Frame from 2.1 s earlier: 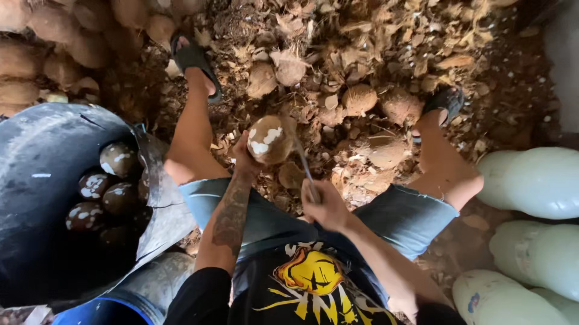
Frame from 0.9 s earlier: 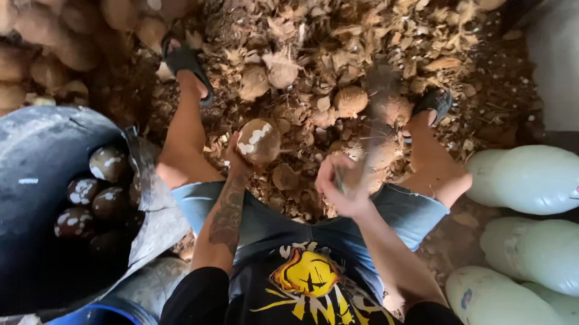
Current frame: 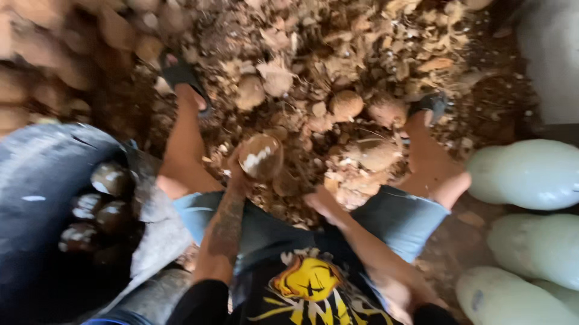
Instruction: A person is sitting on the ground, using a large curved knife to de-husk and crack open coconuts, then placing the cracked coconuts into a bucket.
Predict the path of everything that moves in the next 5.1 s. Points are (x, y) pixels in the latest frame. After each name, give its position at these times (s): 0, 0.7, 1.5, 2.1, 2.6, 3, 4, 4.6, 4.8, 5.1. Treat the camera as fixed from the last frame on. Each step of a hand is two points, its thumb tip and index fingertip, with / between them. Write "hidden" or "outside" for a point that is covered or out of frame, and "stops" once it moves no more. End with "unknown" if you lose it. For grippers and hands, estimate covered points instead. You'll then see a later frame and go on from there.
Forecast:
large curved knife: (294, 176) (306, 146) (379, 233) (336, 221) (372, 225) (303, 149) (290, 171) (286, 173) (317, 166) (315, 198)
left hand: (242, 141)/(260, 141) (235, 137)/(255, 139) (235, 140)/(256, 140) (240, 136)/(259, 139) (240, 145)/(262, 143) (227, 147)/(241, 139) (239, 142)/(257, 142) (234, 144)/(251, 138) (251, 144)/(267, 150) (243, 143)/(261, 141)
right hand: (300, 204)/(310, 202) (308, 195)/(307, 198) (317, 191)/(323, 192) (311, 189)/(308, 188) (305, 185)/(305, 184) (311, 190)/(301, 175) (299, 208)/(296, 208) (294, 209)/(292, 202) (300, 198)/(299, 185) (296, 189)/(307, 192)

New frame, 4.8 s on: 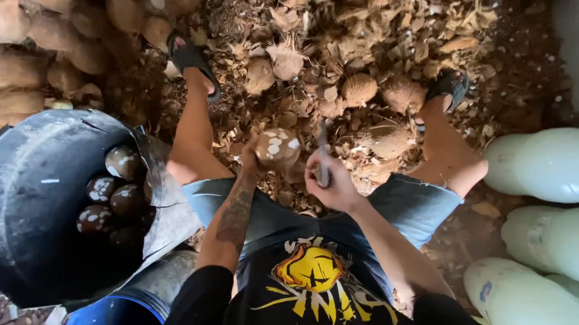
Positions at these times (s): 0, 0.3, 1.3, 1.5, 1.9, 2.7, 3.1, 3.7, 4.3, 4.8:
brown coconut with white patches: (277, 148) (271, 144) (274, 144) (268, 141) (266, 141) (262, 139) (265, 134) (268, 140) stops
large curved knife: (323, 155) (322, 187) (326, 155) (309, 174) (347, 157) (292, 158) (288, 157) (312, 150) (297, 153) (295, 156)
left hand: (256, 134)/(272, 140) (249, 133)/(267, 130) (254, 131)/(268, 130) (243, 132)/(261, 129) (245, 130)/(260, 132) (241, 132)/(257, 129) (241, 128)/(263, 124) (246, 132)/(261, 129) (251, 133)/(269, 131) (246, 131)/(261, 128)
right hand: (306, 187)/(305, 175) (302, 179)/(313, 182) (308, 177)/(310, 184) (300, 186)/(309, 194) (311, 178)/(320, 181) (295, 190)/(301, 174) (295, 197)/(301, 179) (315, 188)/(314, 190) (307, 194)/(305, 193) (303, 195)/(302, 193)

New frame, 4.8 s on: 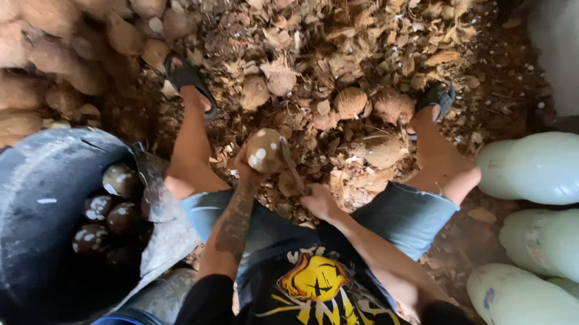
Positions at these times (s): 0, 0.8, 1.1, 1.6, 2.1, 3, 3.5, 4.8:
brown coconut with white patches: (267, 151) (266, 149) (263, 147) (268, 149) (259, 140) (267, 149) (266, 154) (272, 159)
large curved knife: (291, 166) (287, 171) (283, 170) (300, 176) (281, 159) (342, 226) (371, 167) (378, 182)
left hand: (243, 143)/(258, 139) (239, 142)/(263, 137) (240, 139)/(262, 131) (252, 135)/(266, 137) (236, 136)/(256, 128) (246, 141)/(265, 140) (247, 145)/(266, 145) (255, 146)/(270, 146)
right hand: (299, 205)/(298, 204) (301, 205)/(307, 188) (288, 212)/(292, 215) (301, 197)/(302, 197) (280, 197)/(276, 201) (303, 201)/(305, 202) (320, 189)/(321, 189) (319, 186)/(323, 188)

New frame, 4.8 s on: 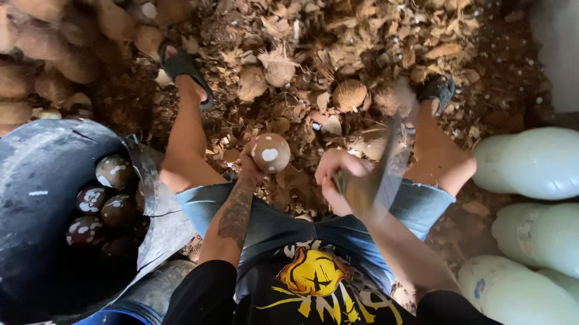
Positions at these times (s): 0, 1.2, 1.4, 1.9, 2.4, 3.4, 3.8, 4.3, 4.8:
brown coconut with white patches: (271, 153) (261, 144) (256, 146) (265, 149) (272, 153) (275, 153) (272, 142) (262, 151) (265, 157)
large curved knife: (378, 176) (294, 184) (307, 158) (286, 172) (285, 173) (303, 188) (304, 167) (334, 135) (315, 145)
left hand: (253, 139)/(269, 139) (235, 138)/(256, 134) (229, 140)/(251, 134) (247, 137)/(259, 134) (260, 140)/(269, 141) (262, 138)/(271, 136) (245, 134)/(266, 132) (259, 126)/(282, 131) (255, 135)/(270, 130)
right hand: (319, 180)/(323, 182) (300, 193)/(303, 189) (303, 186)/(305, 193) (304, 187)/(301, 185) (317, 194)/(312, 183) (302, 195)/(302, 188) (310, 197)/(308, 196) (327, 175)/(328, 178) (322, 189)/(320, 187)

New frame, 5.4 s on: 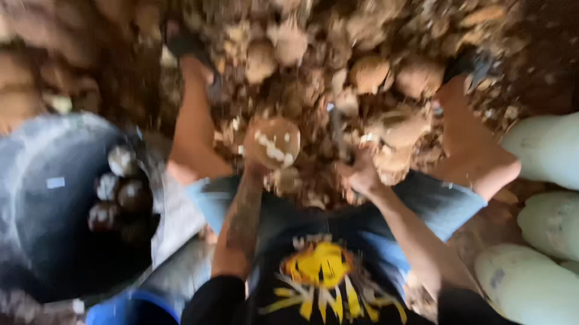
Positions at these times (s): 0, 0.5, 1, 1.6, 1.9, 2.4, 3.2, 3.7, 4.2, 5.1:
brown coconut with white patches: (274, 143) (279, 138) (278, 132) (278, 138) (281, 139) (285, 142) (288, 139) (267, 129) (139, 145) (116, 147)
large curved knife: (340, 140) (299, 158) (327, 125) (334, 94) (333, 93) (333, 96) (328, 99) stops
left hand: (267, 127)/(283, 128) (258, 125)/(275, 125) (254, 124)/(270, 120) (255, 124)/(271, 126) (261, 123)/(275, 127) (269, 121)/(281, 126) (272, 120)/(280, 123) (245, 113)/(262, 114) (119, 157)/(127, 142) (149, 203)/(152, 201)
right hand: (337, 169)/(340, 166) (319, 188)/(317, 176) (330, 166)/(332, 163) (333, 121)/(344, 111) (332, 119)/(344, 106) (328, 117)/(341, 105) (284, 116)/(285, 119) (254, 140)/(264, 111) (147, 170)/(112, 122) (137, 163)/(97, 149)

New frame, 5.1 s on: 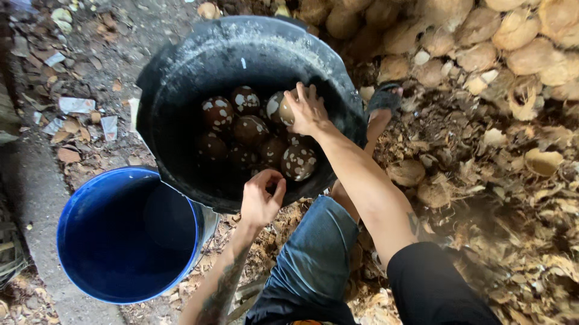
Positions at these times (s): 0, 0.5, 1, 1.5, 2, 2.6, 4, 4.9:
brown coconut with white patches: (292, 109) (299, 114) (300, 115) (318, 125) (318, 125) (318, 125) hidden hidden
large curved knife: (409, 252) (409, 252) (409, 252) (409, 252) (409, 252) (415, 250) (453, 284) (480, 310)
left hand: (285, 186)/(285, 185) (289, 188)/(290, 185) (288, 187)/(289, 185) (299, 181)/(297, 175) (419, 241)/(418, 236) (407, 239)/(400, 230) (395, 256)/(385, 225) (383, 250)/(371, 227)
right hand: (287, 135)/(285, 97) (291, 140)/(289, 105) (301, 138)/(290, 102) (366, 162)/(379, 135) (441, 293)/(454, 281) (407, 284)/(413, 277) (445, 316)/(445, 312) outside/(476, 323)

